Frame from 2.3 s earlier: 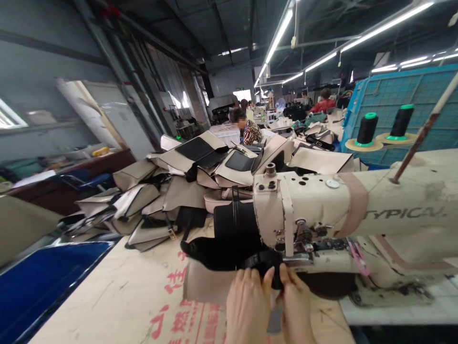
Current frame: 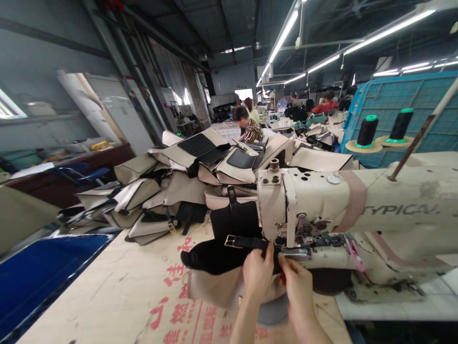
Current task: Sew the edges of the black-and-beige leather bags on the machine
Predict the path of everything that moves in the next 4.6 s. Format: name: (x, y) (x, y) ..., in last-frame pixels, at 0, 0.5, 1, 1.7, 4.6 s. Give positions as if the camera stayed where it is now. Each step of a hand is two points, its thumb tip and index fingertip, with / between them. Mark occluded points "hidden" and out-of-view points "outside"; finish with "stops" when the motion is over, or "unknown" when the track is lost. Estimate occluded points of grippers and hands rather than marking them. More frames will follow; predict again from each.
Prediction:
black-and-beige leather bag: (229, 263) (228, 262) (227, 266) (227, 263) (188, 285)
left hand: (270, 245)/(271, 256) (270, 245)/(270, 255) (270, 246)/(270, 256) (271, 244)/(271, 255) (198, 297)/(209, 277)

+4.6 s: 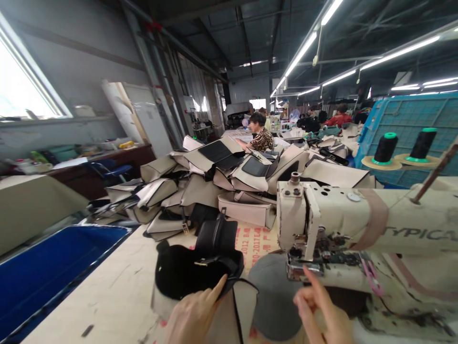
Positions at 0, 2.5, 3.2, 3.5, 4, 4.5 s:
black-and-beige leather bag: (204, 282) hidden hidden (283, 329) (283, 343) (292, 339)
left hand: (212, 295)/(223, 277) (292, 280)/(287, 268) unknown

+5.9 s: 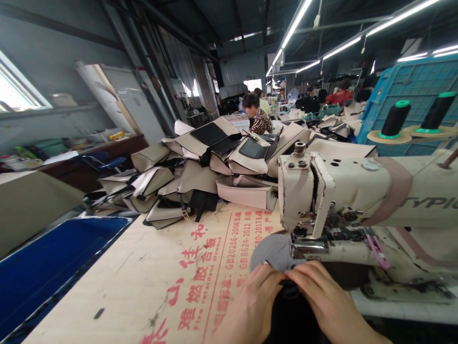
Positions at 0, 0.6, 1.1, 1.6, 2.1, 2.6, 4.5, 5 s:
black-and-beige leather bag: (292, 315) (297, 324) (276, 283) (263, 285) (244, 297) (250, 293) (255, 290) (255, 288)
left hand: (275, 292)/(294, 283) (268, 289)/(275, 275) (279, 233)/(281, 238) (287, 232)/(291, 233) (300, 249)/(278, 249) (292, 244)/(280, 248) (286, 236)/(283, 247) (287, 236)/(282, 252)
right hand: (307, 293)/(288, 277) (302, 280)/(294, 284) (294, 259)/(282, 265) (297, 248)/(287, 255) (298, 252)/(288, 255) (298, 251)/(286, 249) (371, 259)/(368, 253) unknown

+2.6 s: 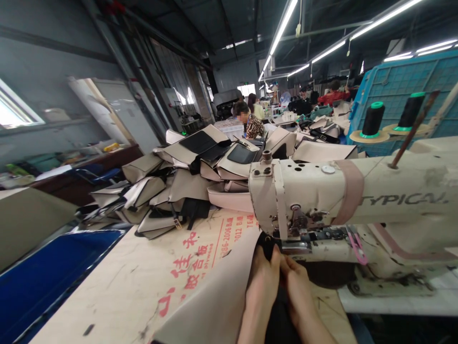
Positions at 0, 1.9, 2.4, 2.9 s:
right hand: (279, 256)/(270, 254) (345, 260)/(345, 254) unknown

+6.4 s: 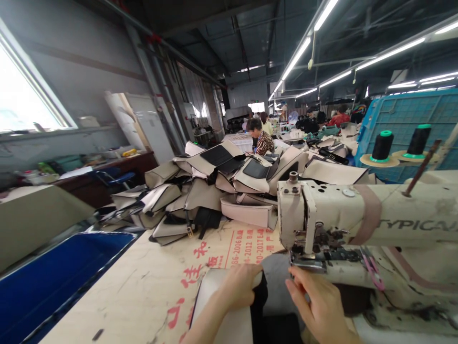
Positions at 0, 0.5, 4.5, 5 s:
black-and-beige leather bag: (233, 311) (213, 315) hidden hidden
left hand: (246, 298)/(258, 286) (235, 308)/(245, 300) unknown
right hand: (296, 292)/(293, 277) (283, 293)/(274, 289) outside/(259, 301) outside

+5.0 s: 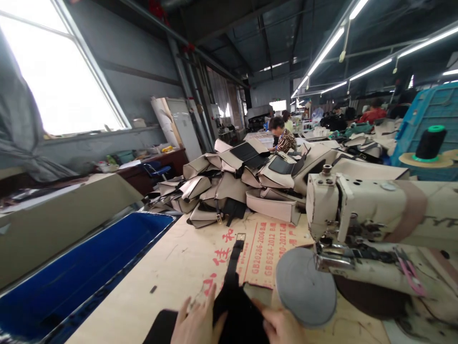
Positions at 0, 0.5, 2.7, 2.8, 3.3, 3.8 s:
black-and-beige leather bag: (233, 317) (308, 302) outside outside (326, 327) (320, 310)
left hand: (221, 308)/(218, 284) (292, 283)/(297, 270) outside (325, 342)/(337, 323) (321, 303)/(328, 292) (313, 289)/(321, 281)
right hand: (266, 322)/(253, 306) (333, 291)/(321, 267) outside outside/(352, 319) (349, 316)/(341, 294) (332, 294)/(320, 282)

